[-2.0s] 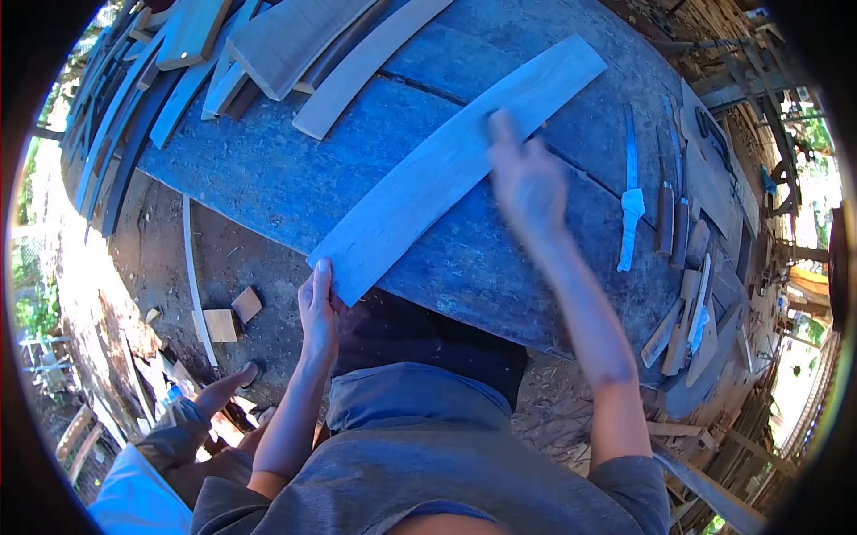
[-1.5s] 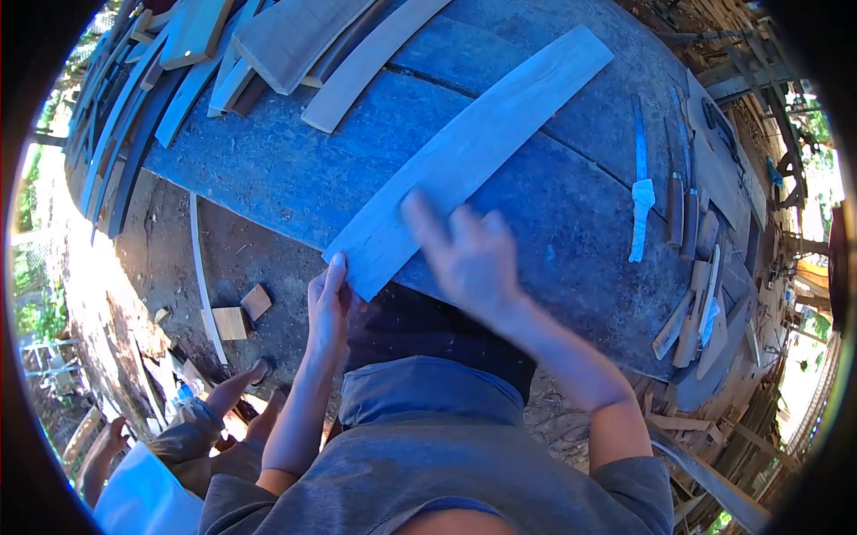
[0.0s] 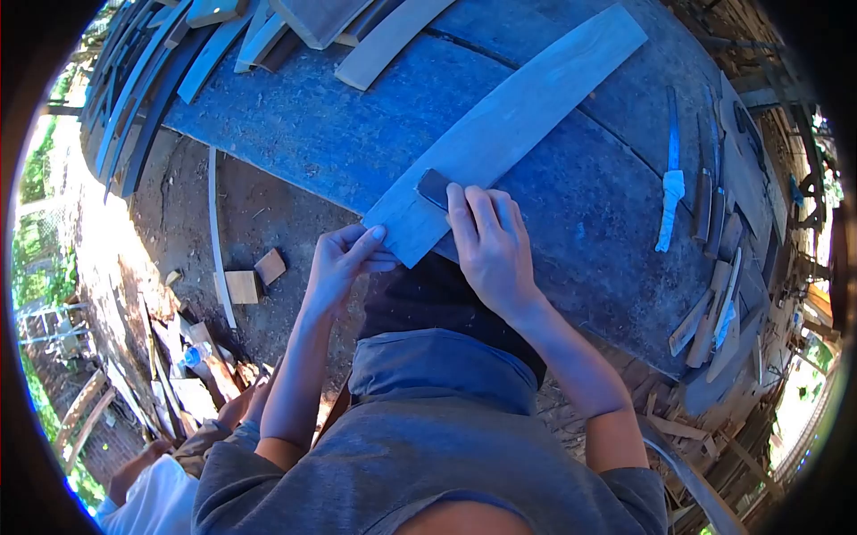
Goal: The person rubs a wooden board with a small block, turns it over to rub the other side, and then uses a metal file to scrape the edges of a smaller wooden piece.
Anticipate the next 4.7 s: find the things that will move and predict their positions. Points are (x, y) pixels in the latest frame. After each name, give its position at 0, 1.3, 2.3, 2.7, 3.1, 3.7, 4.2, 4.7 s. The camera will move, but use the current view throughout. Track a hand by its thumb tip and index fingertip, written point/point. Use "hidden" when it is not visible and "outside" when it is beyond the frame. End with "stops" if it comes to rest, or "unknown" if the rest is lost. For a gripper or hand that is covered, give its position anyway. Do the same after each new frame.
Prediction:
long pale wooden board: (498, 131) (502, 122) (513, 120) (549, 103) (526, 108) stops
small dark sanding block: (439, 191) (458, 123) (535, 86) (551, 85) (500, 147) (575, 70) (616, 48) (609, 51)
left hand: (379, 228)/(389, 236) (395, 249)/(397, 235) (394, 255)/(396, 245) (505, 190)/(487, 122) (469, 204)/(454, 133) (495, 185)/(463, 102) (493, 182)/(461, 101) unknown
right hand: (467, 215)/(464, 185) (465, 149)/(469, 132) (544, 122)/(541, 98) (561, 114)/(553, 79) (528, 162)/(509, 123) (594, 102)/(580, 70) (625, 82)/(616, 52) (647, 64)/(646, 44)

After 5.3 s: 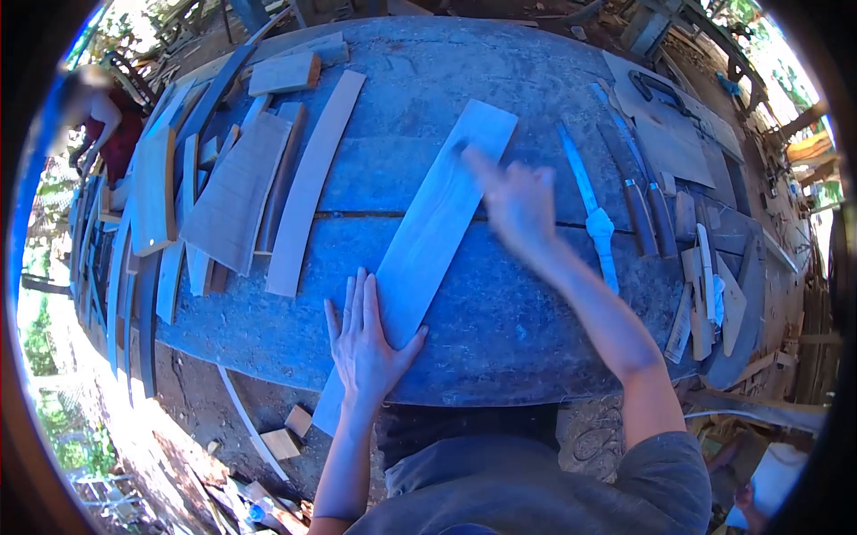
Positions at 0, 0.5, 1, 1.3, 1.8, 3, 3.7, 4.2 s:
small dark sanding block: (467, 152) (433, 223) (425, 254) hidden hidden (481, 172) (478, 160) (476, 151)
left hand: (420, 329)/(368, 275) (422, 332)/(367, 278) (424, 331)/(366, 276) (421, 330)/(362, 275) (425, 329)/(367, 273) (424, 330)/(367, 276) (429, 316)/(371, 265) (416, 343)/(344, 297)
right hand: (492, 182)/(471, 153) (463, 230)/(441, 206) (459, 258)/(426, 237) (484, 142)/(474, 115) (478, 127)/(471, 107) (506, 201)/(481, 168) (529, 130)/(511, 102) (482, 176)/(472, 147)

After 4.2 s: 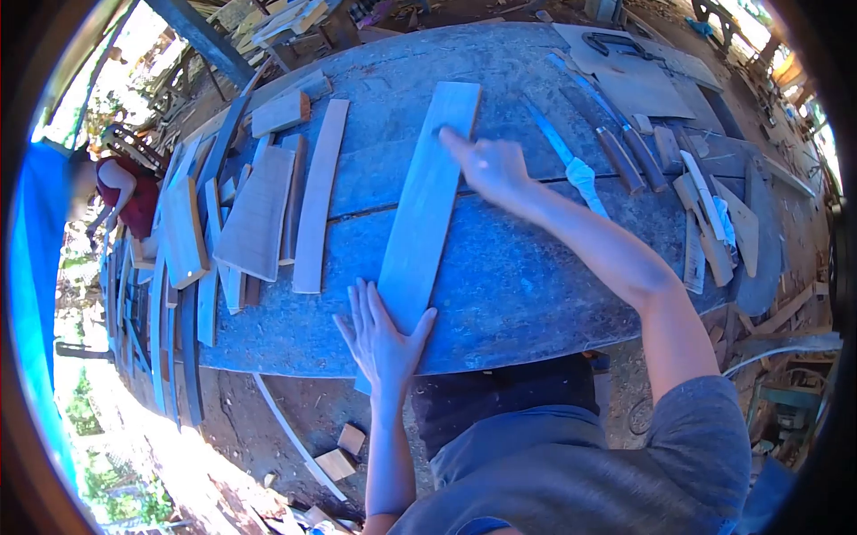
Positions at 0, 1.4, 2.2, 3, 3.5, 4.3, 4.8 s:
long pale wooden board: (419, 230) (425, 227) (416, 229) (421, 231) (427, 215) (444, 222) (432, 242)
left hand: (431, 314)/(360, 282) (430, 315)/(367, 283) (438, 337)/(366, 297) (431, 411)/(391, 361) (427, 389)/(400, 354) (467, 396)/(427, 345) (404, 391)/(459, 358)
right hand: (458, 156)/(445, 134) (465, 112)/(451, 96) (503, 104)/(489, 90) (641, 194)/(636, 156) (641, 190)/(641, 158) stops

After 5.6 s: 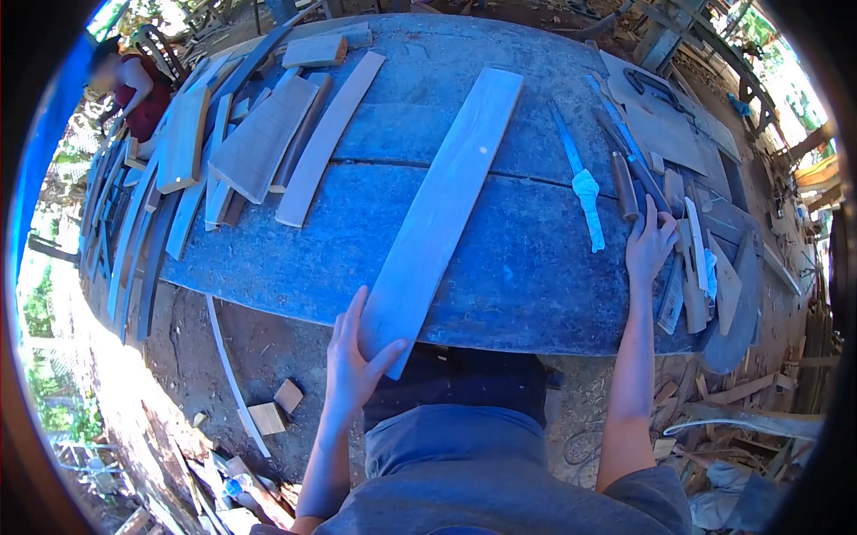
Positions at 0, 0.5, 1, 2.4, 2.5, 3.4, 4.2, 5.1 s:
long pale wooden board: (443, 214) (431, 217) (432, 205) (326, 161) stops
short knotted wooden plank: (186, 217) (186, 217) (186, 217) (186, 217) (193, 193) (159, 254) (488, 202) (475, 239)
left hand: (403, 346)/(363, 289) (372, 345)/(332, 308) (433, 274)/(400, 219) (188, 234)/(174, 219) (190, 231)/(174, 221) (172, 342)/(135, 329) (433, 219)/(442, 209) (450, 286)/(464, 291)
right hand: (641, 221)/(649, 196) (642, 220)/(650, 198) (643, 217)/(650, 194) (645, 221)/(651, 194) (645, 221)/(651, 195) (647, 208)/(659, 189) (517, 294)/(509, 278) (482, 217)/(481, 213)

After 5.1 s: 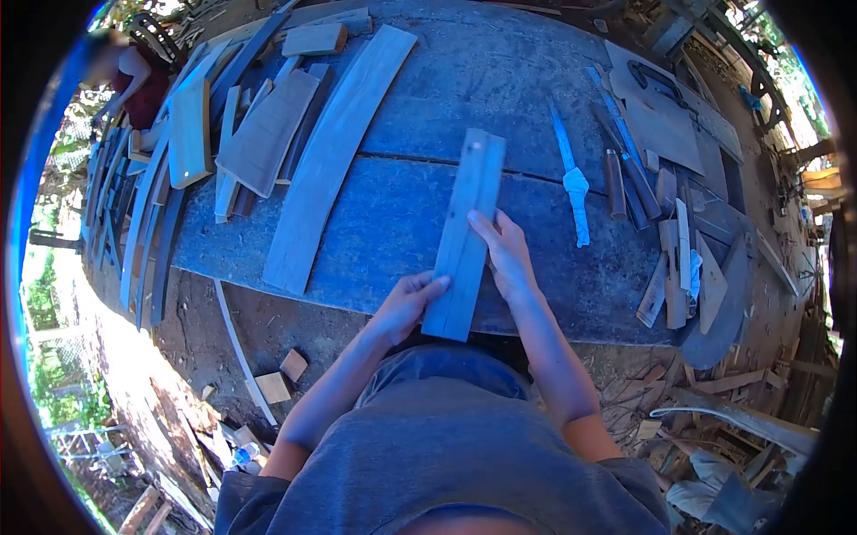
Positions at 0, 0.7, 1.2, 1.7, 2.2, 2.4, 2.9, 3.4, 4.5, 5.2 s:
short knotted wooden plank: (466, 234) (465, 184) (467, 211) (453, 209) (450, 210) (449, 210) (445, 211) (362, 190) (366, 183) (366, 183)
thin pale wooden stick: (226, 131) (226, 131) (226, 131) (226, 131) (226, 131) (226, 131) (226, 131) (226, 131) (221, 154) (219, 149)
left hand: (442, 276)/(455, 279) (455, 168)/(461, 138) (444, 279)/(467, 263) (421, 268)/(426, 248) (434, 276)/(438, 276) (433, 277)/(434, 278) (428, 276)/(429, 276) (347, 249)/(350, 252) (248, 207)/(223, 204) (237, 200)/(218, 195)
right hand: (474, 214)/(473, 208) (442, 222)/(442, 201) (472, 246)/(480, 206) (458, 260)/(448, 257) (447, 264)/(445, 270) (443, 265)/(448, 274) (441, 269)/(443, 278) (445, 269)/(437, 270) stops

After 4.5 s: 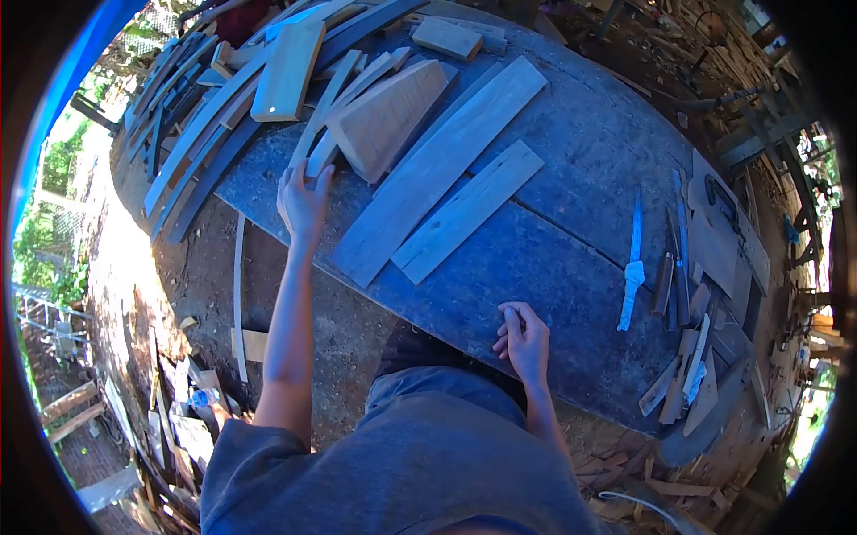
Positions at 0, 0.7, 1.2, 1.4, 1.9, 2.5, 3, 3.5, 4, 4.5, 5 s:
reddish-brown wooden block: hidden hidden hidden hidden hidden (336, 179) (537, 250) (508, 215) (524, 230) (535, 240) (535, 242)
pale flat wooden slat: (325, 150) (322, 142) (325, 167) (332, 164) (326, 176) stops
left hand: (333, 173)/(305, 158) (327, 162)/(304, 147) (309, 170)/(316, 149) (322, 186)/(320, 148) (305, 181)/(291, 156) (309, 237)/(299, 205) (506, 280)/(504, 244) (487, 253)/(473, 218) (504, 265)/(502, 229) (511, 274)/(511, 235) (512, 274)/(510, 234)
right hand: (508, 310)/(499, 308) (510, 309)/(500, 308) (509, 307)/(501, 308) (509, 307)/(501, 308) (510, 306)/(501, 307) (512, 307)/(502, 307) (612, 307)/(603, 301) (665, 311)/(667, 305) (706, 378)/(712, 373) (658, 286)/(674, 279) (632, 266)/(645, 259)

